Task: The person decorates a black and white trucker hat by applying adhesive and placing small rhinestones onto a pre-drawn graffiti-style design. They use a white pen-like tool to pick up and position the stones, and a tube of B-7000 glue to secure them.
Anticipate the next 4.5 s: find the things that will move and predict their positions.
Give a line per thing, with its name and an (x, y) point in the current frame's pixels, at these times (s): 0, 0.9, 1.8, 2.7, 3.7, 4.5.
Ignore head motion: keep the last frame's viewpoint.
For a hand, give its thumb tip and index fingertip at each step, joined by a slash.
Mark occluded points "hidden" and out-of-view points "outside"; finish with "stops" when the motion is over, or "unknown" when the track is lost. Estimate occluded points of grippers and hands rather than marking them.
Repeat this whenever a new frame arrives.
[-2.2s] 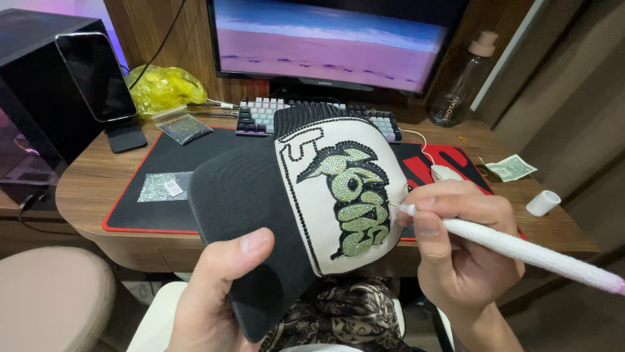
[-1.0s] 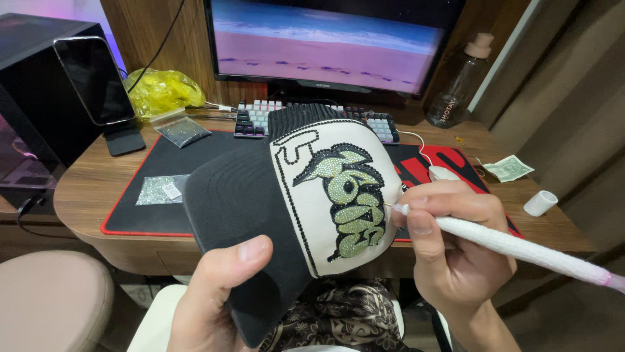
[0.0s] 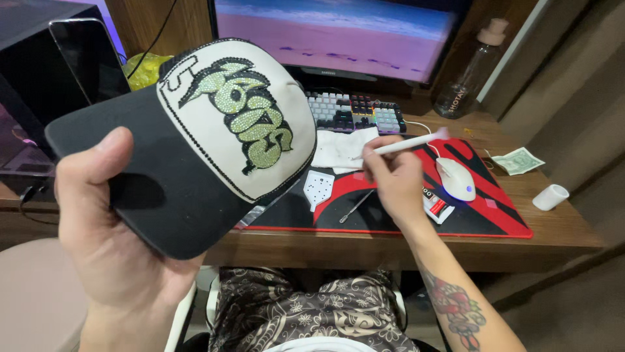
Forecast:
black and white trucker hat: (190, 142) (202, 148) (210, 151) (288, 183) (295, 194) (293, 195)
white rhinestone picker pen: (402, 145) (331, 156) (336, 152) (508, 177) (521, 223) (516, 222)
left hand: (113, 135)/(150, 91) (134, 132)/(168, 92) (146, 137)/(181, 93) (257, 184)/(289, 152) (264, 214)/(300, 154) (265, 219)/(301, 155)
right hand: (366, 150)/(367, 151) (314, 171)/(318, 179) (317, 173)/(328, 184) (427, 169)/(426, 169) (428, 187)/(432, 190) (421, 189)/(428, 187)

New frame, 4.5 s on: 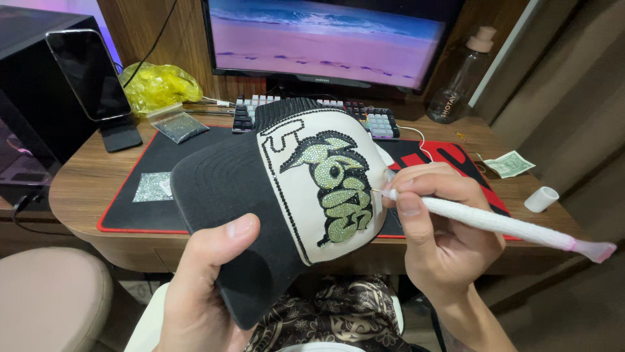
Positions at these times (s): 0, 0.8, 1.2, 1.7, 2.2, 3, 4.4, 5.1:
black and white trucker hat: (278, 199) (278, 199) (281, 194) (189, 150) (195, 152) (200, 154) (273, 190) (270, 191)
white rhinestone picker pen: (495, 223) (488, 219) (496, 209) (353, 159) (334, 160) (323, 166) (485, 201) (482, 205)
left hand: (251, 223)/(286, 161) (252, 221)/(297, 167) (242, 196)/(282, 156) (119, 129)/(168, 103) (125, 133)/(175, 103) (134, 133)/(179, 104) (233, 203)/(260, 150) (234, 212)/(260, 151)
right hand: (406, 193)/(412, 190) (403, 191)/(408, 189) (418, 183)/(421, 183) (327, 168)/(325, 173) (314, 172)/(313, 177) (306, 183)/(309, 190) (411, 178)/(413, 183) (407, 181)/(407, 185)

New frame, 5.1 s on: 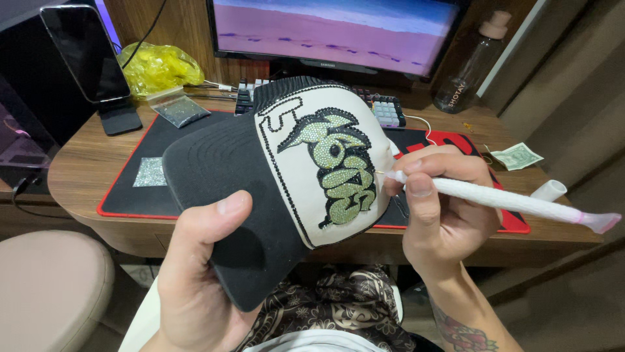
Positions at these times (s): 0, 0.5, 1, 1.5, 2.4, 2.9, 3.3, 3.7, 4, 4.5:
white rhinestone picker pen: (499, 198) (499, 199) (495, 198) (496, 195) (480, 182) (480, 184) (480, 184) (478, 184) (475, 182) (475, 180)
left hand: (238, 202)/(265, 137) (239, 202)/(266, 136) (239, 203)/(269, 139) (237, 200)/(272, 139) (240, 185)/(270, 135) (241, 191)/(270, 138) (240, 194)/(261, 135) (243, 194)/(264, 137) (244, 192)/(274, 139) (244, 188)/(272, 140)
right hand: (419, 171)/(419, 176) (418, 173)/(420, 175) (413, 170)/(412, 174) (421, 172)/(422, 172) (411, 162)/(411, 165) (407, 164)/(407, 165) stops

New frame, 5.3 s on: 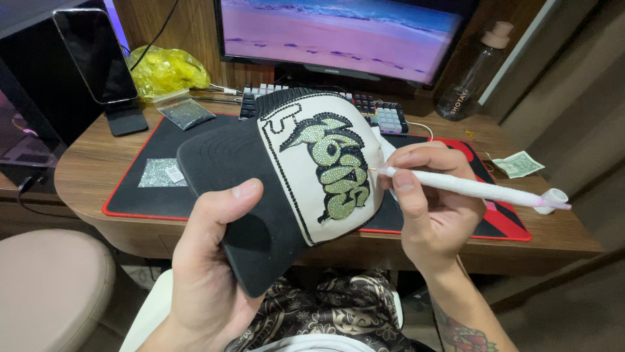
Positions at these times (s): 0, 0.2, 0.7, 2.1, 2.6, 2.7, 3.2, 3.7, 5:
white rhinestone picker pen: (471, 188) (472, 193) (457, 215) (467, 175) (467, 180) (467, 180) (468, 179) (467, 177) (463, 178)
left hand: (250, 187)/(279, 141) (251, 188)/(282, 142) (250, 185)/(282, 140) (250, 192)/(285, 145) (250, 199)/(275, 142) stops
right hand: (401, 169)/(407, 162) (401, 170)/(408, 165) (385, 181)/(390, 178) (409, 176)/(412, 170) (402, 176)/(410, 172) (401, 175)/(409, 171) (406, 177)/(412, 171) (408, 176)/(413, 170) (403, 173)/(409, 168)

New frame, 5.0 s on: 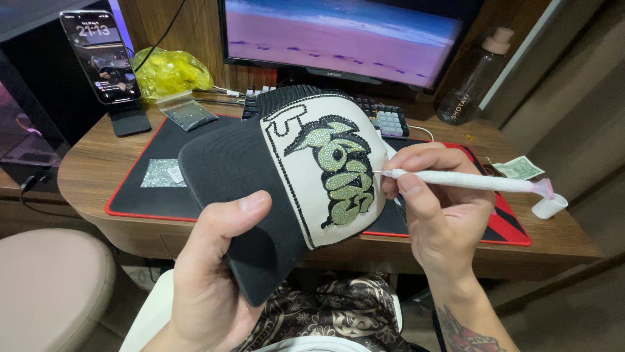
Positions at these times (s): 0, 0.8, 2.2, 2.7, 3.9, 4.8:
black and white trucker hat: (283, 182) (286, 179) (294, 177) (295, 179) (300, 182) (303, 185)
white rhinestone picker pen: (464, 181) (450, 161) (375, 284) (369, 282) (368, 287) (373, 279)
left hand: (257, 201)/(283, 145) (263, 172)/(300, 144) (319, 203)/(311, 206) (314, 205)/(313, 196) (311, 198)/(307, 183) (306, 194)/(301, 209)
right hand: (404, 175)/(410, 171) (426, 163)/(419, 161) (345, 280)/(326, 251) (338, 261)/(344, 241) (339, 266)/(337, 251) (349, 271)/(350, 241)

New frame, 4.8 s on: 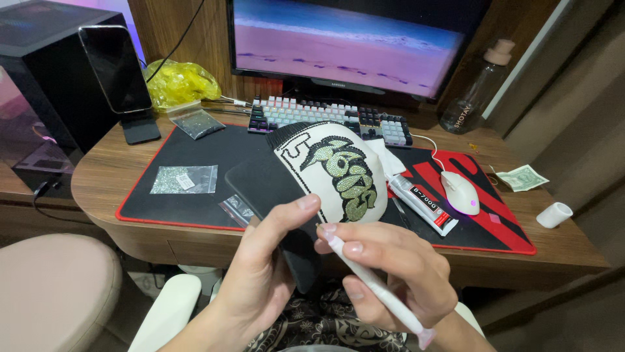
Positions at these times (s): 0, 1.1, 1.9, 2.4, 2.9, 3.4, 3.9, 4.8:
black and white trucker hat: (307, 192) (308, 192) (302, 191) (298, 187) (298, 187) (224, 139) (231, 123) (240, 145)
white rhinestone picker pen: (375, 284) (363, 289) (400, 296) (435, 203) (424, 196) (488, 132) (579, 164) (512, 210)
left hand: (310, 200)/(305, 216) (314, 205)/(317, 206) (303, 195)/(307, 188) (303, 196)/(320, 157) (303, 195)/(327, 163) (172, 126)/(202, 110) (171, 132)/(189, 125) (199, 149)/(198, 184)
right hand: (351, 276)/(353, 246) (343, 277)/(337, 261) (362, 274)/(365, 266) (439, 213)/(415, 203) (429, 202)/(410, 198) (474, 131)/(462, 136) (553, 158)/(558, 150) (491, 220)/(495, 205)

